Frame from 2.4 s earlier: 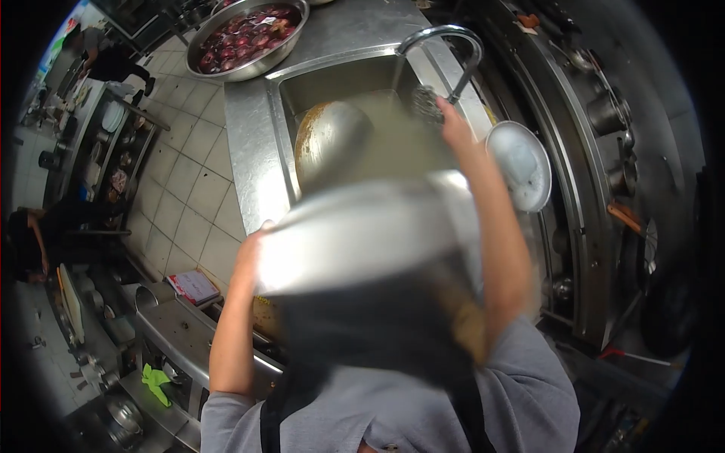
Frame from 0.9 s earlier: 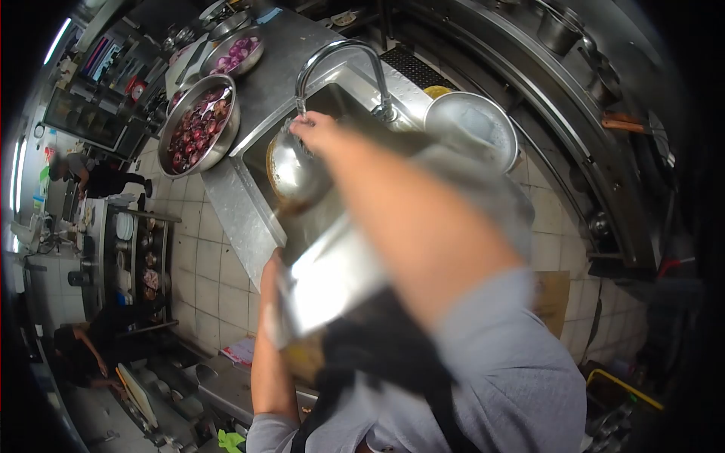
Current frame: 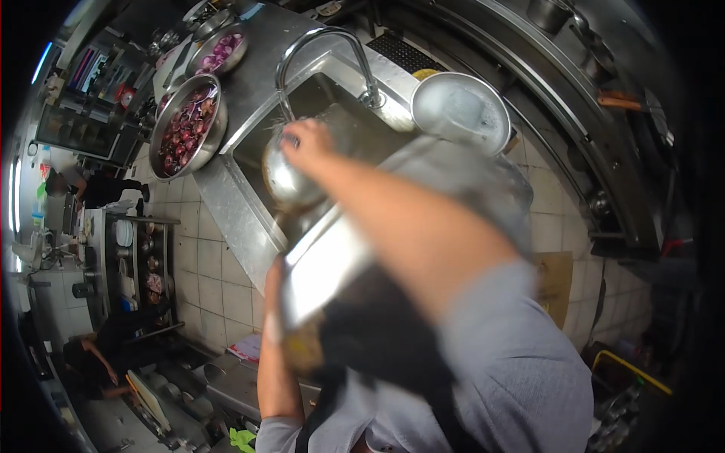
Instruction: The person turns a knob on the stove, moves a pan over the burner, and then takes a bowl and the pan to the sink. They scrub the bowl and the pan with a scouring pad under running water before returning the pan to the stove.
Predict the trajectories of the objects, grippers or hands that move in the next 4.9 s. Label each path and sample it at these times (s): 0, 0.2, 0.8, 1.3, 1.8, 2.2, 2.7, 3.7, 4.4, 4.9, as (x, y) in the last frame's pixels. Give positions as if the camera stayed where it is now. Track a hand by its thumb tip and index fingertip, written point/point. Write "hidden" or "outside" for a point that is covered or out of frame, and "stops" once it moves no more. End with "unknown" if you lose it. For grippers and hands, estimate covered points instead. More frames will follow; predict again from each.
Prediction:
metal frying pan with black handle: (294, 170) (291, 164) (302, 152) (289, 166) (280, 168) (278, 171) (277, 172) (251, 180) (239, 178) (253, 206)
steel wool scouring pad: (291, 140) (326, 143) (366, 151) (380, 150) (303, 171) (313, 162) (324, 146) (359, 121) (336, 136) (374, 179)
left hand: (300, 262)/(295, 262) (294, 258)/(290, 259) (296, 246)/(287, 248) (291, 267)/(284, 268) (295, 270)/(291, 271) (288, 273)/(285, 276) (300, 263)/(295, 265) (282, 288)/(278, 285) (239, 299)/(226, 294) (224, 301)/(215, 300)
right hand: (288, 140)/(293, 129) (312, 148)/(316, 140) (373, 139)/(364, 143) (379, 146)/(378, 144) (313, 167)/(313, 153) (321, 153)/(326, 143) (319, 150)/(323, 142) (361, 125)/(371, 101) (346, 152)/(355, 127) (382, 168)/(370, 160)

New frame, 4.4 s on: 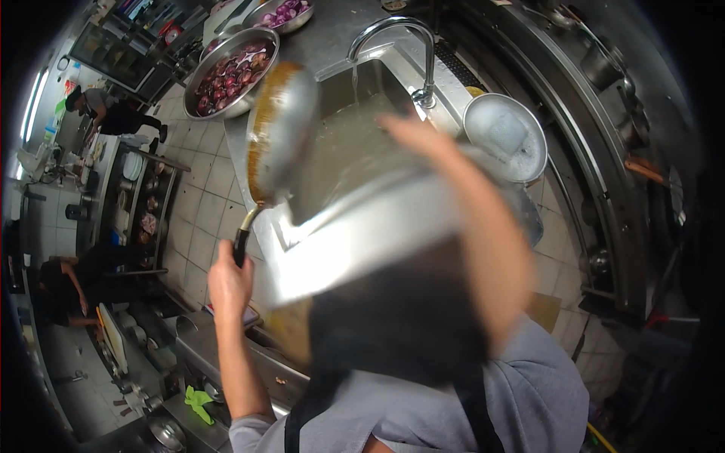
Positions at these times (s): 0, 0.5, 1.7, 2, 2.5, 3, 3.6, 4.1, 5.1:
metal frying pan with black handle: (281, 134) (282, 167) (273, 167) (280, 165) (288, 170) (289, 171) (289, 170) (267, 181) (281, 154)
steel wool scouring pad: (383, 122) (425, 169) (233, 184) (237, 174) (238, 184) (241, 201) (252, 221) (292, 169) hidden
left hand: (246, 255)/(233, 246) (225, 254)/(217, 251) (223, 248)/(217, 246) (224, 245)/(218, 242) (224, 241)/(216, 236) (225, 241)/(218, 236) (224, 240)/(217, 237) (263, 283)/(262, 288) (297, 255)/(293, 261)
right hand: (389, 140)/(403, 120) (437, 161)/(423, 150) (231, 184)/(235, 165) (231, 186)/(233, 170) (244, 218)/(240, 206) (246, 213)/(242, 199) (273, 241)/(258, 226) (299, 183)/(291, 177) (311, 201)/(304, 187)

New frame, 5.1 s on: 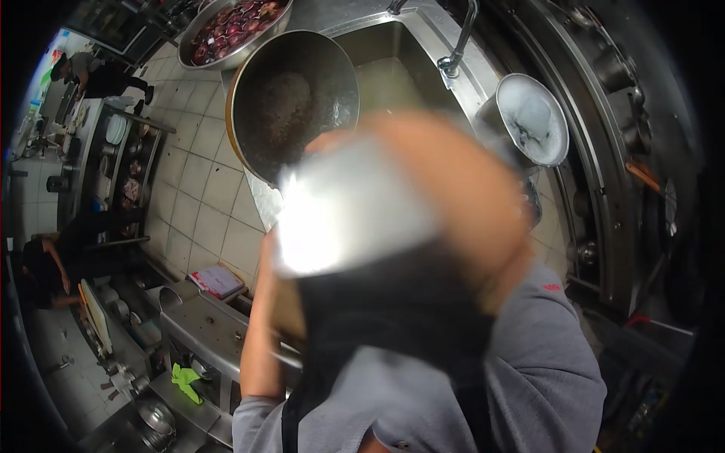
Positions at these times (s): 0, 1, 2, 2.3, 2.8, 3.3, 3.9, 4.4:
metal frying pan with black handle: (293, 106) (305, 126) (300, 130) (276, 144) (289, 113) (330, 98) (359, 82) (342, 87)
steel wool scouring pad: hidden (300, 115) (248, 160) (408, 126) hidden hidden hidden hidden
left hand: (304, 222)/(298, 229) (314, 243)/(308, 250) (286, 246)/(286, 253) (282, 245)/(282, 255) (283, 221)/(282, 232) (316, 201)/(312, 213) (344, 194)/(335, 201) (345, 191)/(339, 196)
right hand: (322, 161)/(314, 146) (302, 136)/(295, 124) (259, 167)/(252, 149) (409, 143)/(412, 115) (453, 165)/(468, 118) (447, 43)/(436, 42) (330, 108)/(333, 114) (346, 116)/(351, 120)

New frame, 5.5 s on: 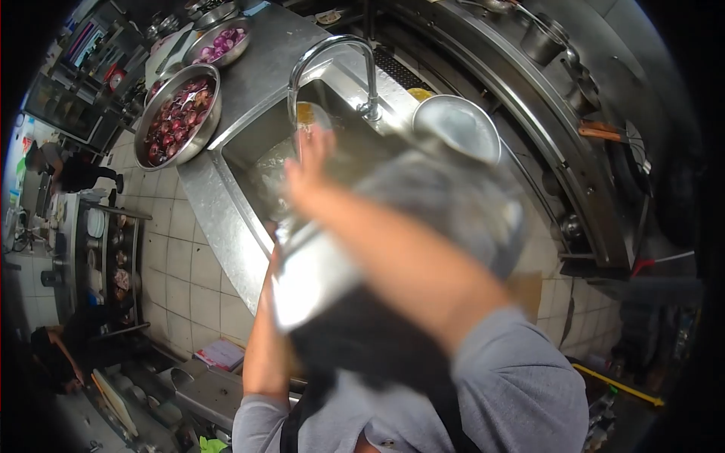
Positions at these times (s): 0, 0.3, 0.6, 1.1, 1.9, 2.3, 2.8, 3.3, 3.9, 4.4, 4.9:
metal frying pan with black handle: (314, 130) (292, 164) (268, 175) (257, 157) (270, 142) (280, 168) (281, 153) (299, 157) (309, 150) (289, 161) (286, 157)
left hand: (311, 230)/(310, 232) (286, 246)/(285, 249) (275, 255)/(278, 256) (278, 237)/(285, 238) (273, 228)/(274, 231) (278, 231)/(272, 231) (270, 149)/(267, 122) (279, 84)/(277, 86) (228, 205)/(218, 201) (225, 220)/(219, 218) (279, 247)/(273, 258)
right hand: (290, 155)/(309, 127) (271, 124)/(272, 121) (243, 163)/(244, 140) (268, 171)/(276, 149) (271, 165)/(301, 138) (287, 218)/(280, 189) (283, 144)/(296, 139) (293, 140)/(299, 134) (249, 194)/(253, 189) (274, 154)/(278, 157) (302, 128)/(304, 114)

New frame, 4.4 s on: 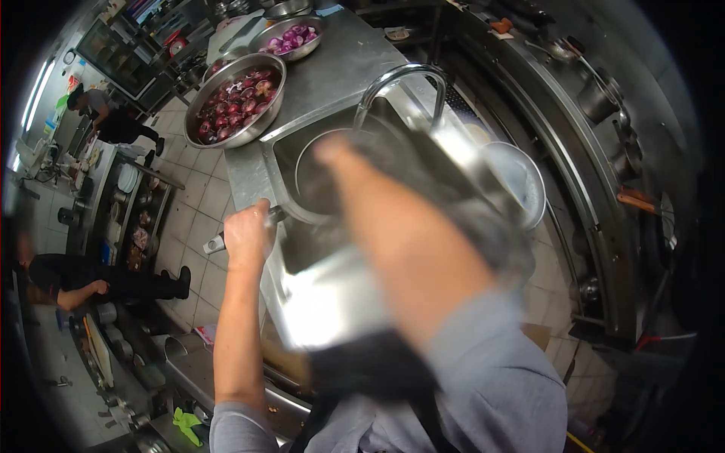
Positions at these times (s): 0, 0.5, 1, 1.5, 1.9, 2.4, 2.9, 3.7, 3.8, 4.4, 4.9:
metal frying pan with black handle: (340, 172) (338, 168) (294, 181) (293, 147) (282, 157) (174, 257) (182, 393) (183, 420) stops
left hand: (267, 217)/(261, 214) (313, 255)/(305, 264) (299, 280)/(298, 286) (273, 254)/(274, 257) (270, 283)/(270, 287) (226, 362)/(225, 363) (222, 428)/(219, 427) (196, 428)/(190, 430) (194, 408)/(188, 407) (300, 302)/(285, 287) (300, 311)/(284, 295)
right hand: (325, 162)/(328, 165) (363, 146)/(367, 131) (291, 131)/(303, 116) (406, 143)/(407, 139) (416, 162)/(418, 162) (400, 180)/(405, 165) (347, 265)/(344, 247) (354, 301)/(358, 284) (344, 293)/(349, 277) (363, 197)/(361, 197) (373, 223)/(377, 223)

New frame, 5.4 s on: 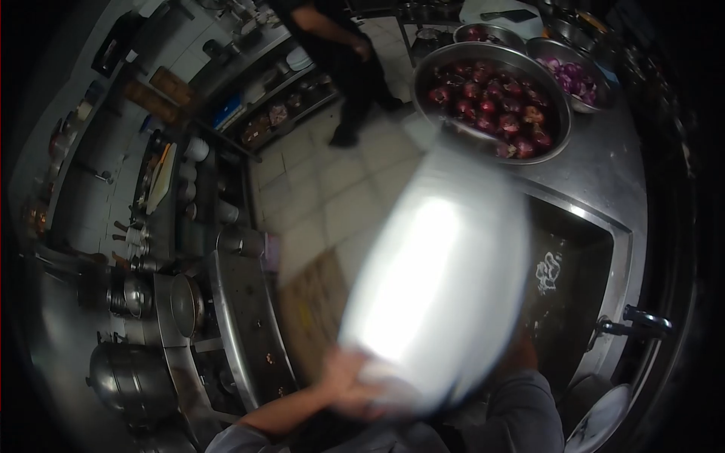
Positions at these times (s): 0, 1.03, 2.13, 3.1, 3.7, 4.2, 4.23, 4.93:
left hand: (384, 368)/(386, 346) (388, 359)/(390, 335) (372, 390)/(377, 359) outside outside outside outside unknown
right hand: (495, 307)/(498, 308) (533, 398)/(530, 398) (507, 300)/(516, 283) (360, 435)/(363, 424) (458, 447)/(465, 440) outside/(474, 446) outside/(476, 447) outside

